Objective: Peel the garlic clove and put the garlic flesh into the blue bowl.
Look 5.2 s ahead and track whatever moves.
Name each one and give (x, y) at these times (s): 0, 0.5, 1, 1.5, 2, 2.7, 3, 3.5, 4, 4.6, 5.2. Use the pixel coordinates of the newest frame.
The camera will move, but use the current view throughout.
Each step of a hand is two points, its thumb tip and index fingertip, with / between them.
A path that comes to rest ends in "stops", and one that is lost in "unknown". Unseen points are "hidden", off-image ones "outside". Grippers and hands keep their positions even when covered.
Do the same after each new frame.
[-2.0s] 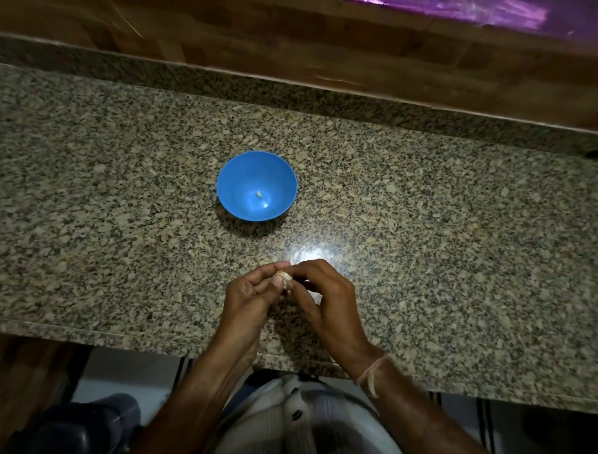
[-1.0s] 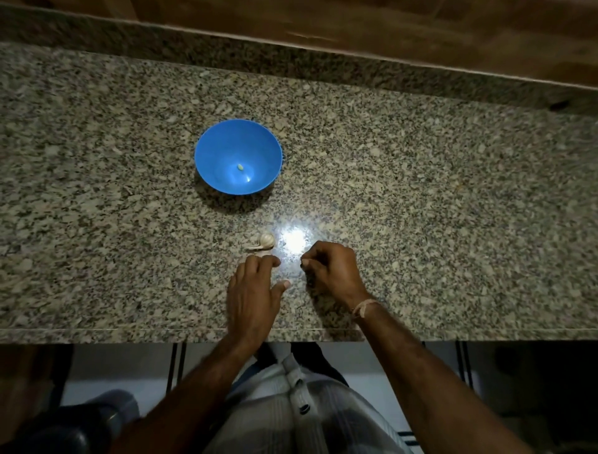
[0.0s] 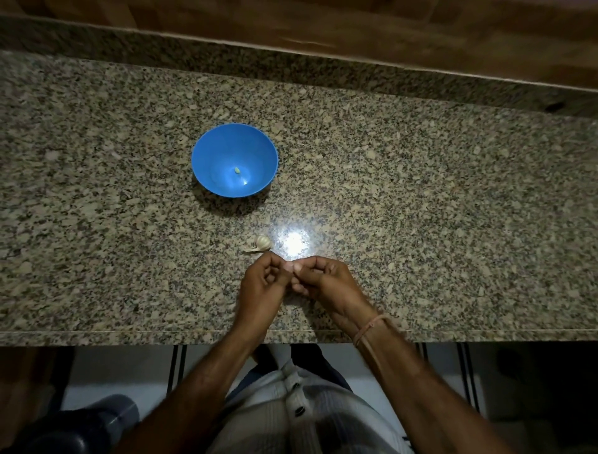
left hand: (289, 262)/(290, 272) (287, 258)/(288, 276) (284, 261)/(290, 274) (288, 258)/(293, 275) (288, 260)/(293, 282) (288, 260)/(290, 270) (290, 260)/(296, 261) (289, 265)/(291, 255) (288, 267)/(293, 257) (293, 262)/(296, 256) (293, 271)/(294, 266)
right hand: (293, 269)/(290, 271) (294, 256)/(292, 277) (291, 256)/(293, 279) (292, 256)/(303, 281) (298, 256)/(301, 280) (299, 259)/(296, 276) (299, 257)/(302, 271) (301, 264)/(299, 268) (300, 265)/(297, 268) (300, 265)/(302, 278) (300, 270)/(302, 275)

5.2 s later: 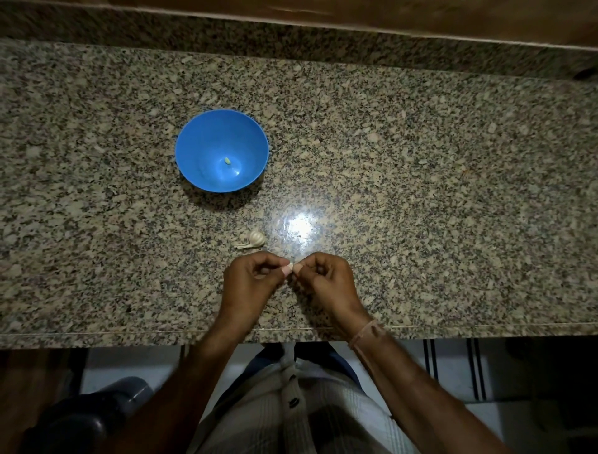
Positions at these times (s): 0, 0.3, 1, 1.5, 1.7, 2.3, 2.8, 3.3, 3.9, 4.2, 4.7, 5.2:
small garlic clove: (292, 267) (289, 266) (288, 263) (286, 259) (286, 261) (286, 261) (286, 259) (279, 258) (256, 258) (243, 258) (243, 258) hidden
papery garlic skin: hidden hidden hidden hidden hidden hidden hidden (284, 275) (284, 275) (284, 275) (272, 281) (201, 338)
left hand: (287, 269)/(288, 264) (283, 266)/(283, 260) (283, 268)/(283, 262) (280, 258)/(280, 255) (282, 261)/(282, 256) (279, 262)/(283, 261) (282, 258)/(285, 254) (265, 261)/(267, 246) (263, 275)/(252, 262) (291, 271)/(286, 267) (268, 281)/(265, 283) (206, 338)/(203, 343)
right hand: (295, 267)/(297, 273) (293, 270)/(292, 276) (296, 261)/(297, 271) (295, 257)/(292, 249) (291, 260)/(289, 258) (291, 262)/(289, 260) (291, 251)/(285, 263) (286, 257)/(282, 256) (317, 265)/(314, 253) (316, 269)/(314, 249) (286, 270)/(286, 265) (218, 322)/(218, 331)

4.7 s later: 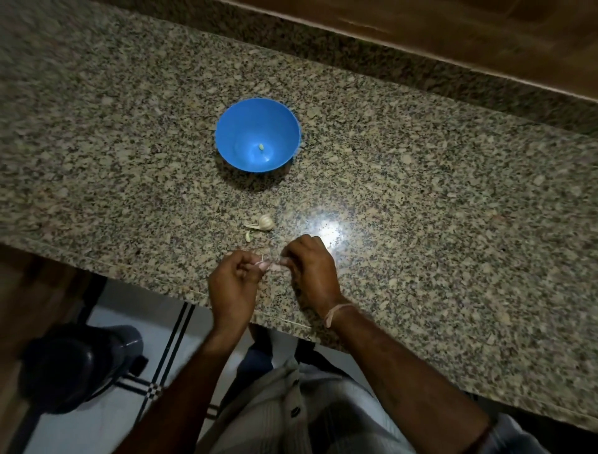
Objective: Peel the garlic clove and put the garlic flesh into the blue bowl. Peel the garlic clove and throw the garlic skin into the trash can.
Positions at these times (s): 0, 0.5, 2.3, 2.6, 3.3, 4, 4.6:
papery garlic skin: (268, 265) (188, 294) hidden hidden hidden hidden hidden
left hand: (263, 264)/(260, 264) (193, 296)/(188, 298) outside outside (227, 246)/(217, 237) (240, 226)/(232, 229) (273, 213)/(271, 200)
right hand: (284, 259)/(285, 255) (207, 285)/(203, 292) unknown

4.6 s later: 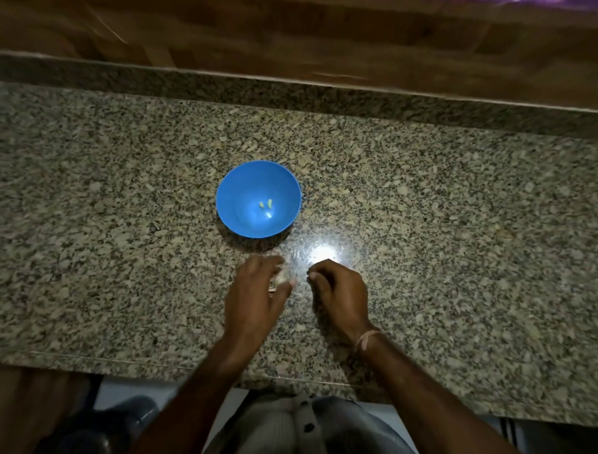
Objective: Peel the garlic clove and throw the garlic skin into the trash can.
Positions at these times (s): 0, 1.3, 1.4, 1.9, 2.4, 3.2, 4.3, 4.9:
garlic bulb with stem: (279, 278) (308, 282) (308, 286) (290, 279) (275, 274) stops
left hand: (290, 277)/(284, 263) (314, 289)/(309, 270) (315, 292)/(309, 274) (294, 290)/(281, 263) (303, 312)/(294, 302) (308, 303)/(314, 315) (309, 300)/(313, 319) (305, 301)/(315, 323)
right hand: (316, 272)/(310, 269) (317, 288)/(319, 282) (316, 289)/(318, 286) (323, 306)/(324, 309) (323, 302)/(321, 304) (311, 311)/(313, 327) (317, 300)/(324, 325) (317, 301)/(323, 320)

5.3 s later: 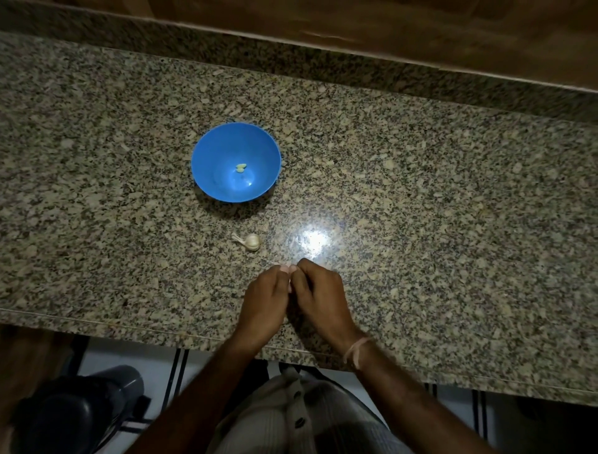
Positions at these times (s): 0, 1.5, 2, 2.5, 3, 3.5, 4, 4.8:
left hand: (283, 265)/(290, 285) (289, 271)/(290, 270) (289, 272)/(290, 273) (285, 269)/(288, 281) (283, 265)/(286, 280) (288, 266)/(286, 278) (284, 264)/(290, 274) (278, 263)/(286, 278)
right hand: (296, 266)/(297, 288) (290, 262)/(291, 277) (294, 263)/(293, 281) (296, 262)/(299, 281) (296, 262)/(293, 278) (297, 260)/(294, 278) (296, 258)/(292, 275) (285, 274)/(283, 271)

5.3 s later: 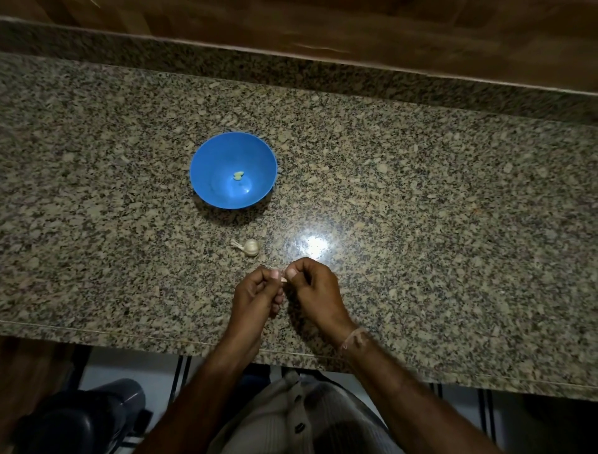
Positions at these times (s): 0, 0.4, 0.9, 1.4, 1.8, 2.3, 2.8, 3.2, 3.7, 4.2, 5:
small garlic clove: (283, 279) (279, 279) (278, 278) (269, 278) (273, 286) (279, 279) (277, 271) (279, 273) (281, 273) (283, 271) (263, 281)
left hand: (278, 273)/(285, 282) (274, 271)/(285, 282) (272, 269)/(280, 282) (264, 269)/(274, 285) (269, 277)/(272, 286) (274, 276)/(279, 273) (269, 270)/(275, 267) (273, 272)/(277, 268) (275, 273)/(280, 271) (279, 275)/(281, 275) (255, 282)/(260, 275)
right hand: (290, 271)/(285, 277) (285, 279)/(283, 276) (284, 276)/(280, 278) (271, 279)/(270, 273) (277, 291)/(276, 286) (288, 278)/(287, 274) (282, 274)/(284, 273) (284, 277)/(286, 275) (283, 277)/(288, 276) (288, 275)/(287, 273) (266, 277)/(262, 286)

